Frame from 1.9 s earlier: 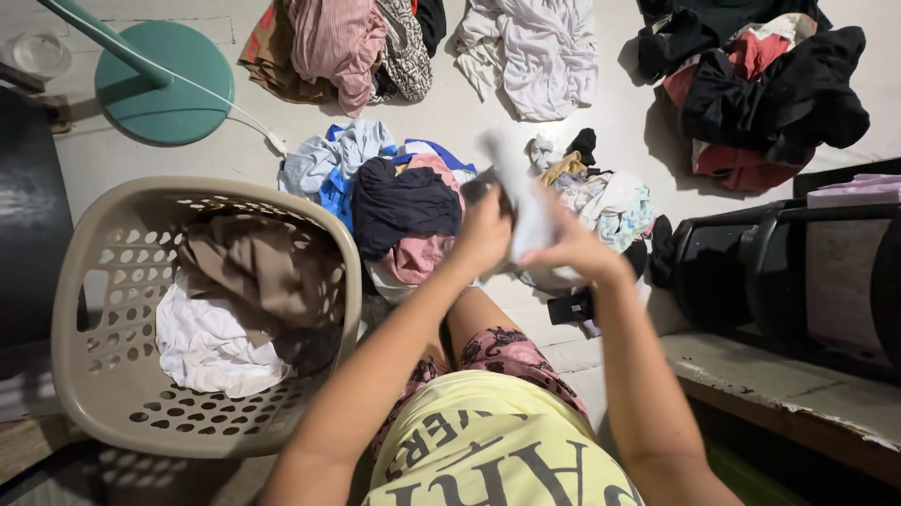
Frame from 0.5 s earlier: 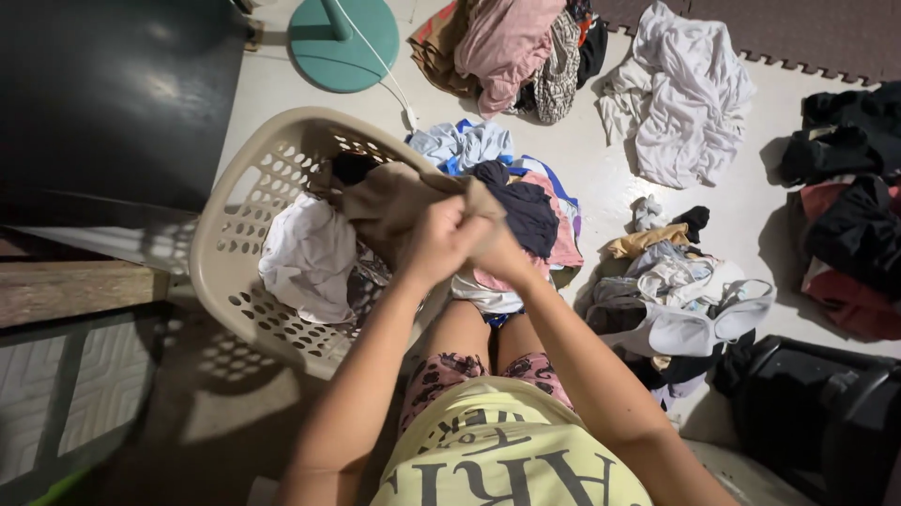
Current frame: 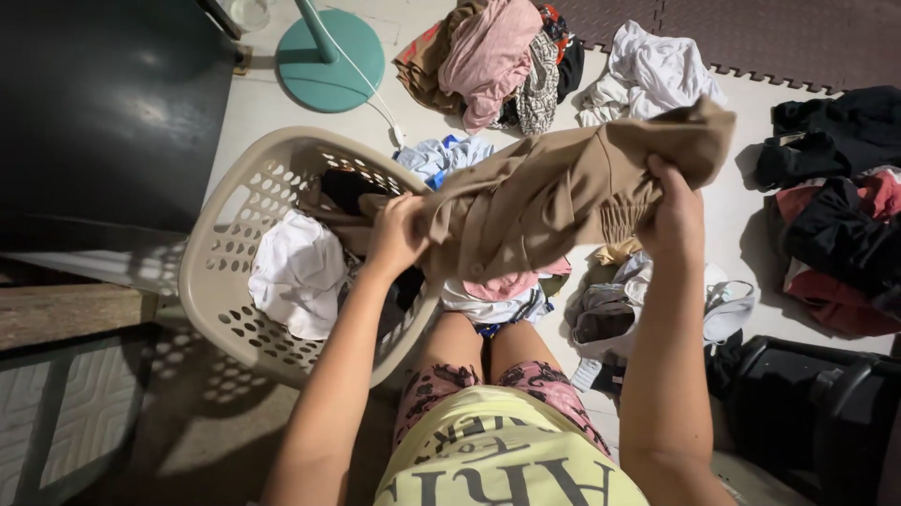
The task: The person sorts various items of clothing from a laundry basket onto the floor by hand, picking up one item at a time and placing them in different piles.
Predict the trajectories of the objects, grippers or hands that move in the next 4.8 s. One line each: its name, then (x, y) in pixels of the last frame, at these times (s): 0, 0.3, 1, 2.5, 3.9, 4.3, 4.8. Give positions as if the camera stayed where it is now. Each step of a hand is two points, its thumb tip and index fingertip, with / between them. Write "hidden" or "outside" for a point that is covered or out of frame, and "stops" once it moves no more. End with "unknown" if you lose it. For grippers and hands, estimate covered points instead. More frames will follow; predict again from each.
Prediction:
tan trousers: (542, 197) (485, 191) (460, 225) (450, 24) (415, 48) stops
white and cream garment: (297, 273) (297, 273) (297, 273) (289, 271) (393, 201) (472, 181) (616, 111)
left hand: (437, 224)/(428, 205) (388, 146)/(388, 154) (563, 256)/(564, 198) (324, 235)/(296, 233) (383, 218)/(363, 175) (429, 208)/(425, 177) (457, 191)/(456, 167)
right hand: (659, 161)/(652, 153) (673, 174)/(665, 175) (576, 214)/(565, 192) (470, 101)/(467, 91) (432, 187)/(410, 182) (517, 184)/(532, 141) (671, 123)/(656, 116)

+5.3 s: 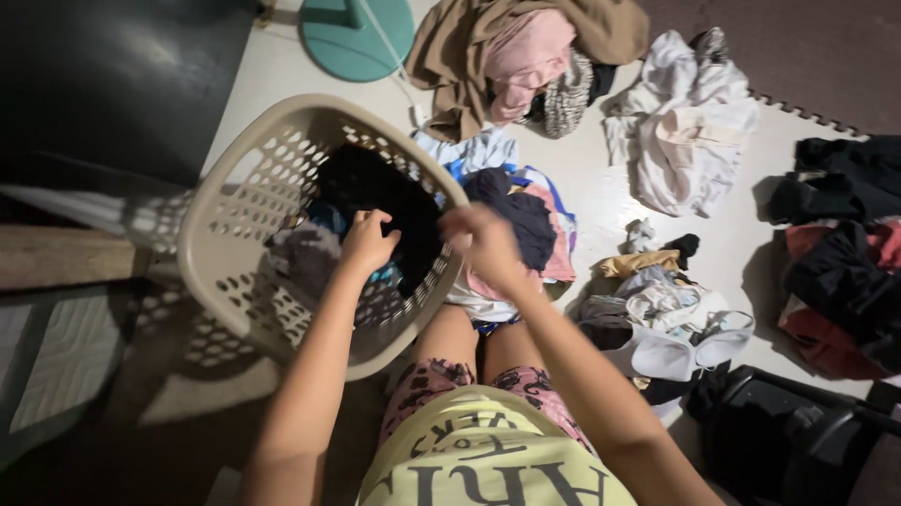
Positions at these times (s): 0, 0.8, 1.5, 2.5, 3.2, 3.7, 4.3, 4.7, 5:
beige laundry basket: (324, 236) (323, 239) (323, 231) (323, 231) (323, 231) (323, 231) (323, 231) (342, 225) (339, 225)
grey-brown garment: (303, 257) (331, 265) (545, 208) (502, 204) (506, 188) stops
dark grey and brown underwear: hidden (283, 247) (283, 247) (289, 239) (391, 192) (697, 246) (704, 309) stops
navy and turquoise shorts: (335, 225) (335, 225) (335, 225) (335, 225) (335, 225) (335, 225) (335, 225) (336, 248) (334, 249)
left hand: (395, 235)/(384, 220) (350, 246)/(351, 250) (403, 268)/(400, 234) (319, 249)/(267, 233) (372, 195)/(369, 193) (549, 261)/(552, 238) (456, 218)/(454, 210) (376, 256)/(362, 240) (354, 248)/(342, 248)
right hand: (458, 237)/(451, 222) (392, 293)/(391, 272) (660, 164)/(646, 144) (490, 260)/(500, 224) (448, 227)/(449, 197) (669, 261)/(692, 256) (573, 240)/(575, 228) (443, 237)/(443, 221) (448, 240)/(446, 225)

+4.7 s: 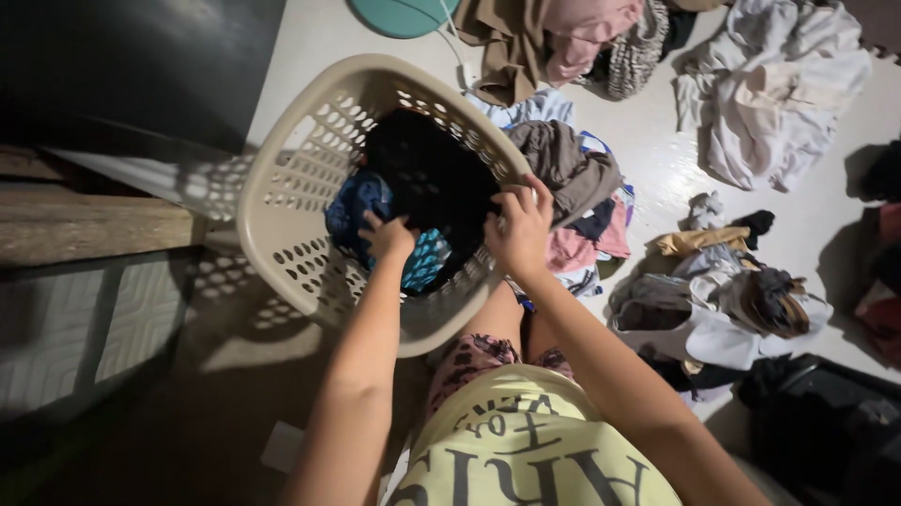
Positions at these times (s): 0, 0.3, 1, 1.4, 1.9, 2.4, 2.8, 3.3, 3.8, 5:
navy and turquoise shorts: (377, 225) (375, 224) (567, 229) (537, 243) (552, 231) (510, 248) (525, 256) (540, 257) (588, 263) (645, 10)
light grey and brown underwear: hidden hidden hidden (469, 174) (469, 174) (460, 196) (510, 141) (660, 226) (755, 320) (765, 320)
left hand: (417, 233)/(403, 215) (393, 223)/(382, 223) (517, 202)/(519, 167) (479, 234)/(473, 179) (439, 281)/(447, 271) (463, 209)/(444, 162) (512, 134)/(504, 116) (558, 239)/(550, 205) (599, 238)/(580, 228) (471, 135)/(467, 120)
right hand: (492, 220)/(493, 203) (497, 222)/(496, 206) (598, 200)/(573, 183) (603, 247)/(586, 238) (611, 275)/(609, 258) (552, 263)/(553, 248) (551, 211)/(565, 185) (721, 234)/(723, 217) (869, 369)/(860, 342) outside

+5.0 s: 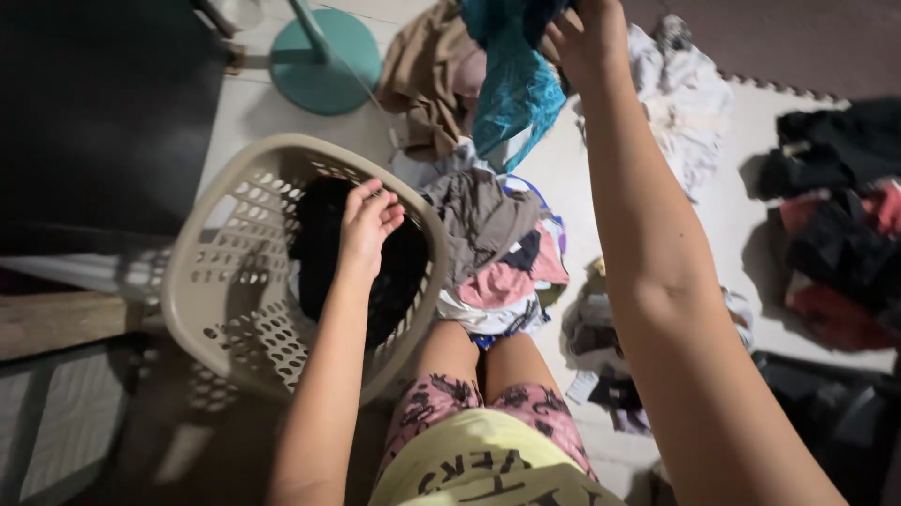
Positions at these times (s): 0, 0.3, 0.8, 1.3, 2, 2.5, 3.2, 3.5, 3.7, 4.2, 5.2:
navy and turquoise shorts: (514, 70) (489, 67) stops
black trousers: (352, 260) (352, 259) (345, 256) (350, 258) (341, 268) (347, 159) (466, 239) (461, 233) (463, 229) (466, 235) (635, 254)
light blue underwear: hidden hidden hidden hidden hidden hidden (416, 265) (405, 252) (413, 245) (698, 224) hidden
left hand: (384, 195)/(381, 182) (380, 219)/(364, 213) (375, 199)/(373, 203) (358, 187)/(355, 193) (285, 198)/(295, 196) (282, 143)/(224, 49) (399, 215)/(395, 182) (390, 178)/(386, 166) (365, 153)/(338, 137) (450, 273)/(431, 204) (499, 313)/(515, 205)
right hand: outside (468, 103)/(457, 98) (403, 258)/(399, 252) (406, 254)/(405, 250) (392, 253)/(391, 235) (447, 181)/(432, 168) (590, 183)/(605, 176) (415, 285)/(418, 242) (428, 262)/(436, 253) (818, 228)/(784, 220) (645, 256)/(619, 229)

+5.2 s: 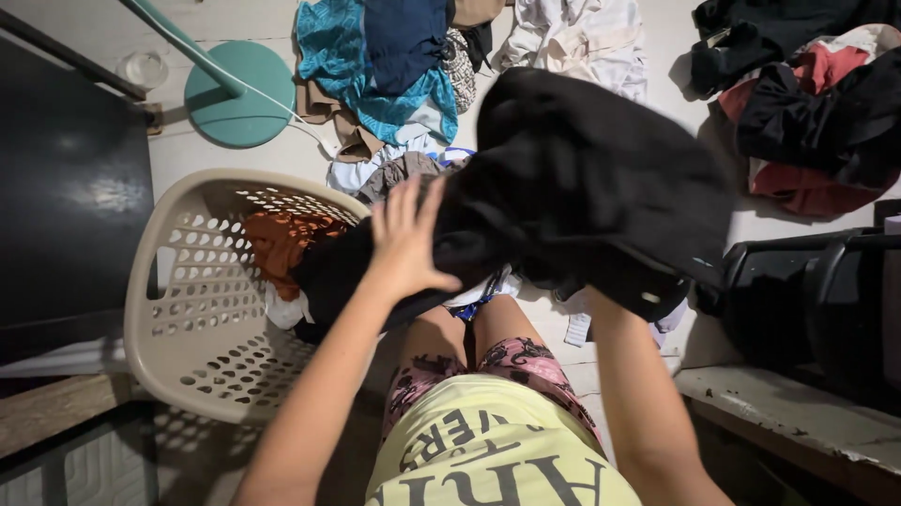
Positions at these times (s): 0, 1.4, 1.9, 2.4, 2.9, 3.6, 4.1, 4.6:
black trousers: (563, 197) (516, 216) (502, 207) (460, 182) (535, 176) (655, 86) stops
left hand: (453, 289)/(434, 180) (526, 225)/(531, 199) (416, 167)/(415, 158) (423, 133)/(434, 111) (443, 134)/(449, 111) (372, 188)/(378, 179) (285, 261)/(279, 259) (270, 231)/(268, 242)
right hand: (579, 196)/(556, 176) (553, 211)/(529, 194) (562, 210)/(539, 197) (481, 268)/(473, 217) (607, 176)/(603, 166) (433, 159)/(425, 152) (338, 287)/(317, 260) (342, 289)/(333, 272)

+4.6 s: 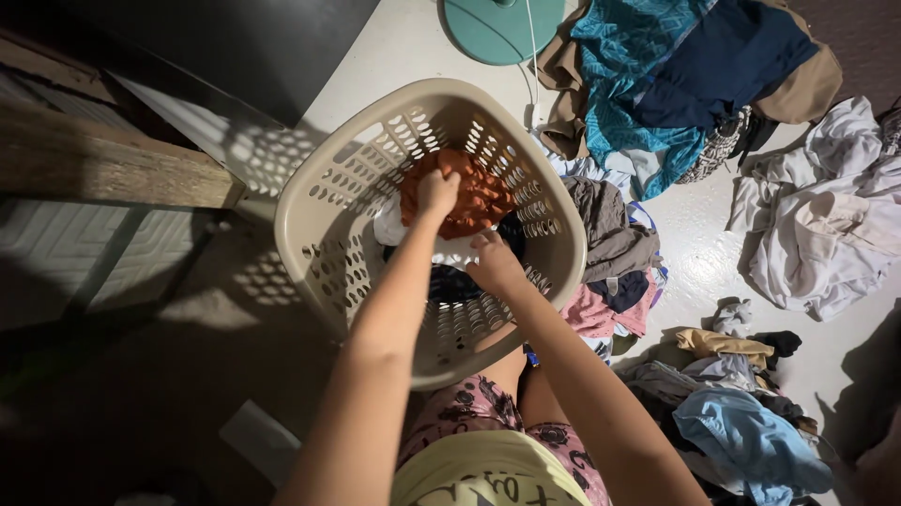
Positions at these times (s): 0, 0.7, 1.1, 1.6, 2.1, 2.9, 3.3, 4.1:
orange garment: (458, 194) (476, 176) (694, 270) (624, 279) stops
off-white garment: (429, 239) (429, 239) (429, 239) (429, 239) (440, 213) (552, 246) (787, 292) (892, 235)
left hand: (449, 168)/(435, 172) (492, 214)/(465, 177) (645, 359)/(639, 289) (508, 231)/(496, 214) (456, 232)/(435, 232) (571, 315)/(567, 221) (551, 234)/(548, 208) (641, 264)/(652, 251)
right hand: (473, 268)/(474, 246) (511, 216)/(500, 200) (797, 242)/(773, 204) (585, 305)/(587, 288) (585, 302)/(585, 293) (575, 221)/(565, 212) (856, 246)/(849, 218) outside

